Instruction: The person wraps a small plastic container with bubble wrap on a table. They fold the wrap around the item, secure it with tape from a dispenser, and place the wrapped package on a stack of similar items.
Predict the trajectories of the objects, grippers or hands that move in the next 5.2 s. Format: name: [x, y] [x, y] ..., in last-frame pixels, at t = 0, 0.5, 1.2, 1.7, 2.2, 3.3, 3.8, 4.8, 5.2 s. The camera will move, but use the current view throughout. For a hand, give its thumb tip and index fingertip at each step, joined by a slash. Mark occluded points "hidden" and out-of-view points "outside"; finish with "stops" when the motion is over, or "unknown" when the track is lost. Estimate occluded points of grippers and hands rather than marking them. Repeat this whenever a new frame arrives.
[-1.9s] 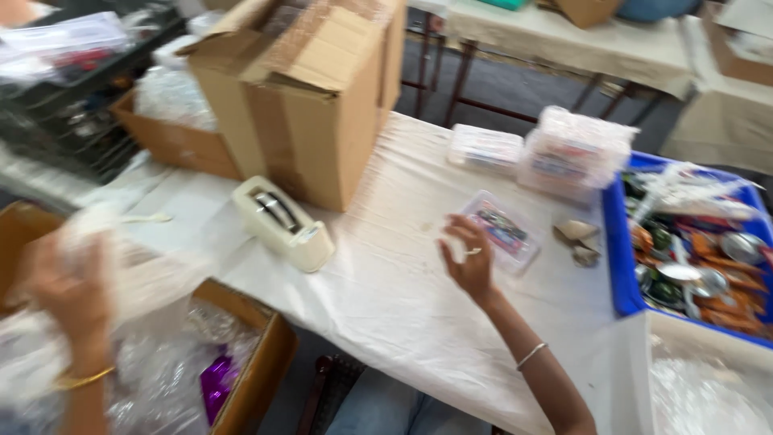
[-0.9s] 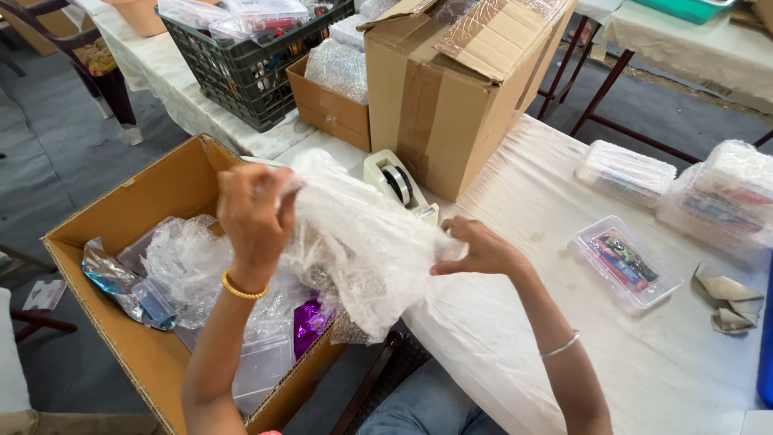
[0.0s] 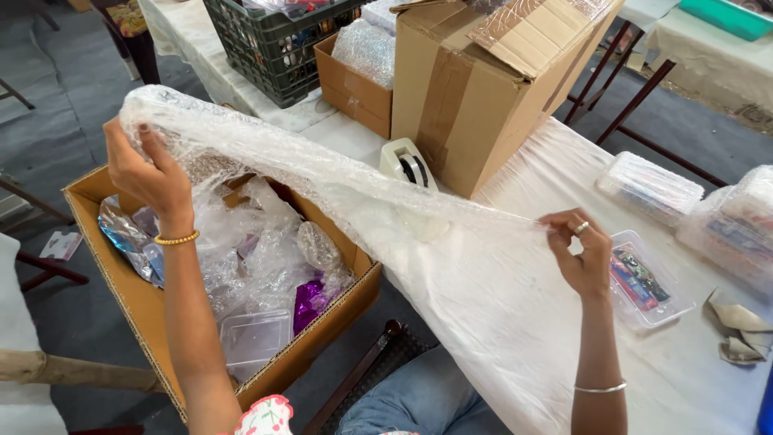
long bubble wrap sheet: [308, 169] [230, 193] [235, 240] [225, 239] [221, 216] [205, 230] stops
small bubble wrap sheet: hidden hidden hidden hidden hidden [266, 227] [275, 213] [643, 263] [641, 303]
left hand: [141, 125]/[140, 122] [51, 145]/[30, 140] [240, 255]/[240, 255] [272, 280]/[281, 252] [176, 187]/[177, 178] [276, 238]/[272, 234] [282, 171]/[287, 168] [682, 239]/[743, 261] [645, 260]/[659, 217]
right hand: [554, 227]/[553, 221] [597, 211]/[623, 202] [590, 224]/[617, 208] [591, 231]/[620, 213] [640, 247]/[632, 249] [613, 254]/[631, 246] [565, 261]/[573, 235] [698, 310]/[671, 255] [686, 312]/[731, 304]

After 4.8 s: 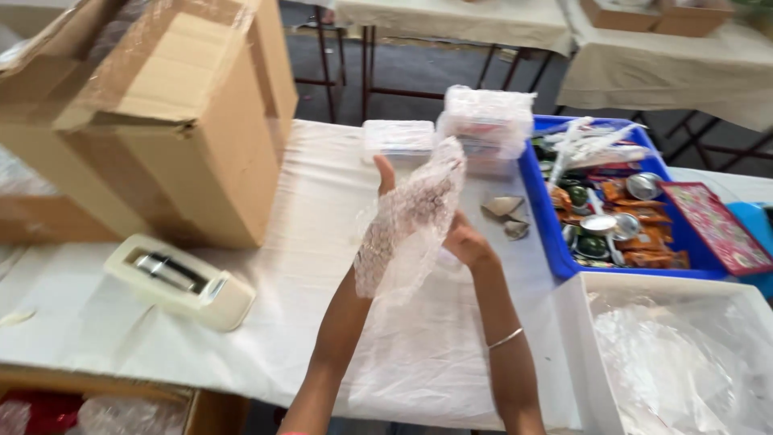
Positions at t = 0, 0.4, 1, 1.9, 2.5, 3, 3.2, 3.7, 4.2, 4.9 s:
small bubble wrap sheet: [411, 224] [436, 246] [461, 237] [434, 223] [430, 244] [451, 241] [443, 252] [429, 266] [424, 257] [378, 241]
left hand: [411, 198]/[461, 180] [410, 221]/[400, 179] [435, 215]/[426, 186] [370, 192]/[379, 181] [345, 189]/[338, 172] [341, 198]/[338, 192] [346, 217]/[341, 224] [345, 228]/[346, 224] [346, 212]/[346, 221] [312, 182]/[322, 181]
right hand: [459, 234]/[428, 198] [465, 230]/[486, 201] [499, 218]/[528, 196] [514, 225]/[527, 207] [519, 228]/[529, 215] [573, 196]/[559, 212] [528, 207]/[537, 223] [493, 221]/[499, 236] [499, 220]/[522, 213] [431, 256]/[426, 224]

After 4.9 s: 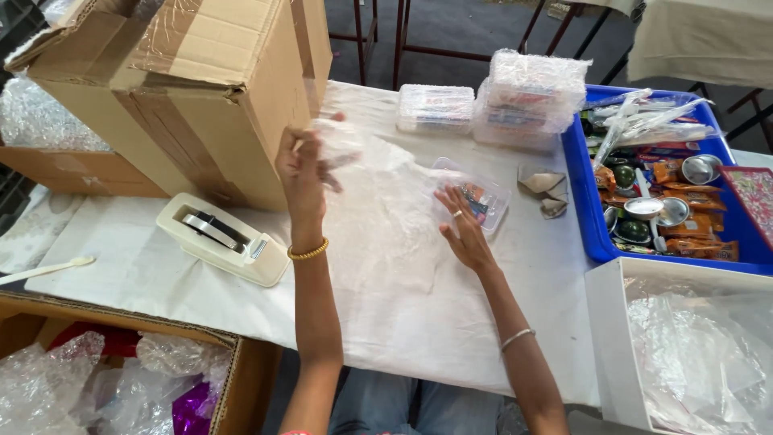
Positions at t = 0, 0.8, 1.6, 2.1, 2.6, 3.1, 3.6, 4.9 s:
small clear plastic container with colorful packets: [471, 201] [471, 201] [471, 201] [471, 201] [464, 202] [547, 178] [486, 194] [441, 202]
small bubble wrap sheet: [380, 205] [440, 250] [431, 229] [438, 212] [409, 209] [431, 221] [437, 226] [446, 217]
left hand: [315, 138]/[326, 138] [469, 180]/[474, 160] [377, 190]/[370, 189] [415, 195]/[405, 186] [432, 222]/[410, 173] [472, 230]/[463, 192] [456, 215]/[452, 197] [391, 185]/[385, 171]
right hand: [437, 225]/[436, 192] [486, 185]/[487, 175] [516, 187]/[513, 176] [492, 191]/[501, 169] [474, 215]/[500, 197] [552, 187]/[607, 165] [487, 178]/[528, 150] [439, 247]/[446, 188]

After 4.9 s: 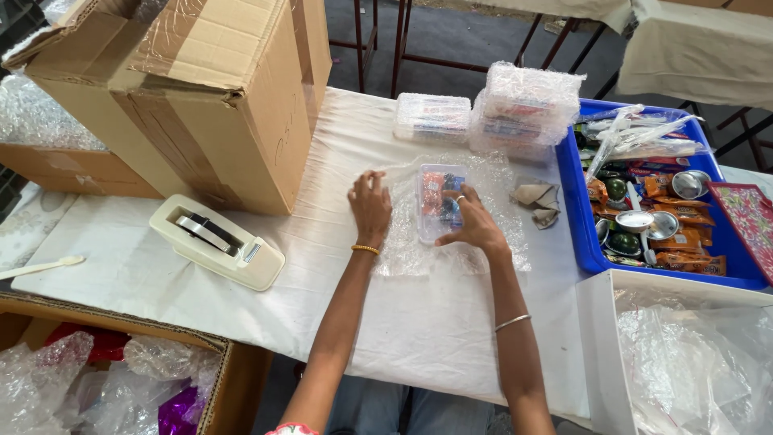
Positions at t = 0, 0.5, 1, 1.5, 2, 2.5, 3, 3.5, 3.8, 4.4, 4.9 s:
small clear plastic container with colorful packets: [443, 203] [449, 214] [449, 214] [449, 214] [449, 214] [453, 216] [450, 220] [450, 223] [455, 225] [460, 225] [450, 225]
left hand: [390, 188]/[385, 174] [375, 184]/[364, 194] [382, 179]/[381, 193] [397, 194]/[392, 189] [407, 204]/[406, 198] [398, 194]/[401, 191] [424, 199]/[436, 194] [443, 218]/[448, 195] [450, 224]/[444, 180] [464, 237]/[447, 171] [430, 188]/[426, 186]
right hand: [438, 250]/[445, 192] [489, 221]/[512, 212] [485, 214]/[490, 211] [487, 195]/[493, 187] [468, 225]/[487, 202] [456, 233]/[478, 190] [448, 238]/[460, 194] [449, 234]/[459, 186] [448, 239]/[464, 179] [456, 201]/[475, 191] [456, 197]/[462, 195]

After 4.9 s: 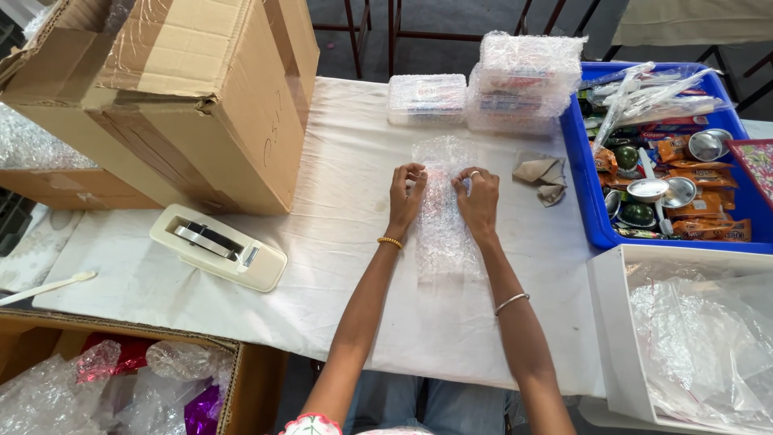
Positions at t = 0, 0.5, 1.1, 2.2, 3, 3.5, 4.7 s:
small clear plastic container with colorful packets: [442, 210] [441, 211] [444, 210] [467, 203] [471, 197] [458, 209] [449, 208]
small bubble wrap sheet: [443, 213] [442, 214] [445, 211] [469, 210] [474, 204] [457, 216] [450, 211]
piece of clear tape: hidden hidden hidden [269, 247] [294, 247] [500, 178] [468, 197]
left hand: [426, 173]/[422, 171] [429, 178]/[425, 167] [449, 207]/[443, 178] [491, 214]/[482, 174] [492, 211]/[483, 171] [482, 226]/[471, 179] [472, 227]/[464, 178]
right hand: [453, 181]/[460, 178] [457, 172]/[462, 176] [458, 177]/[464, 174] [257, 237]/[272, 247] [304, 246]/[305, 249] [507, 164]/[502, 176] [462, 202]/[492, 208]

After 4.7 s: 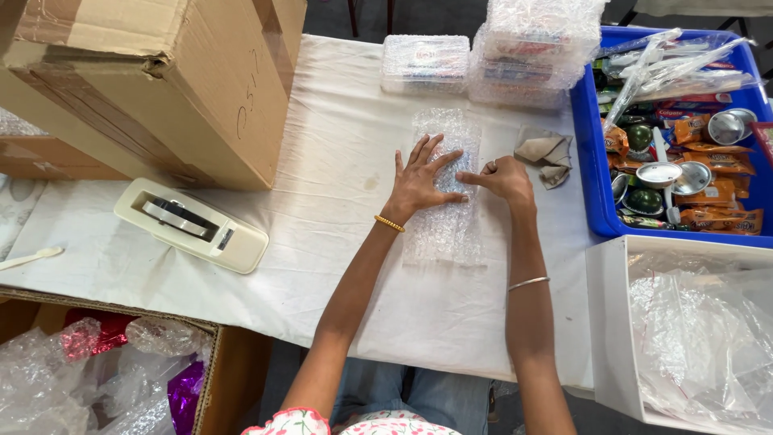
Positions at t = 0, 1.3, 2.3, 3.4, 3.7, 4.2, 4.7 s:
small clear plastic container with colorful packets: [444, 187] [448, 187] [453, 186] [461, 189] [465, 188] [467, 189] [473, 190]
small bubble wrap sheet: [444, 191] [448, 190] [453, 189] [464, 185] [467, 184] [467, 189] [472, 194]
left hand: [468, 209]/[462, 155] [469, 206]/[463, 153] [471, 202]/[451, 136] [471, 147]/[454, 126] [473, 140]/[462, 132] [480, 147]/[469, 127] [473, 143]/[465, 136]
right hand: [458, 181]/[490, 188] [476, 183]/[486, 186] [465, 146]/[483, 151] [476, 151]/[491, 125] [484, 146]/[510, 117] [492, 143]/[507, 135] [489, 147]/[509, 117]

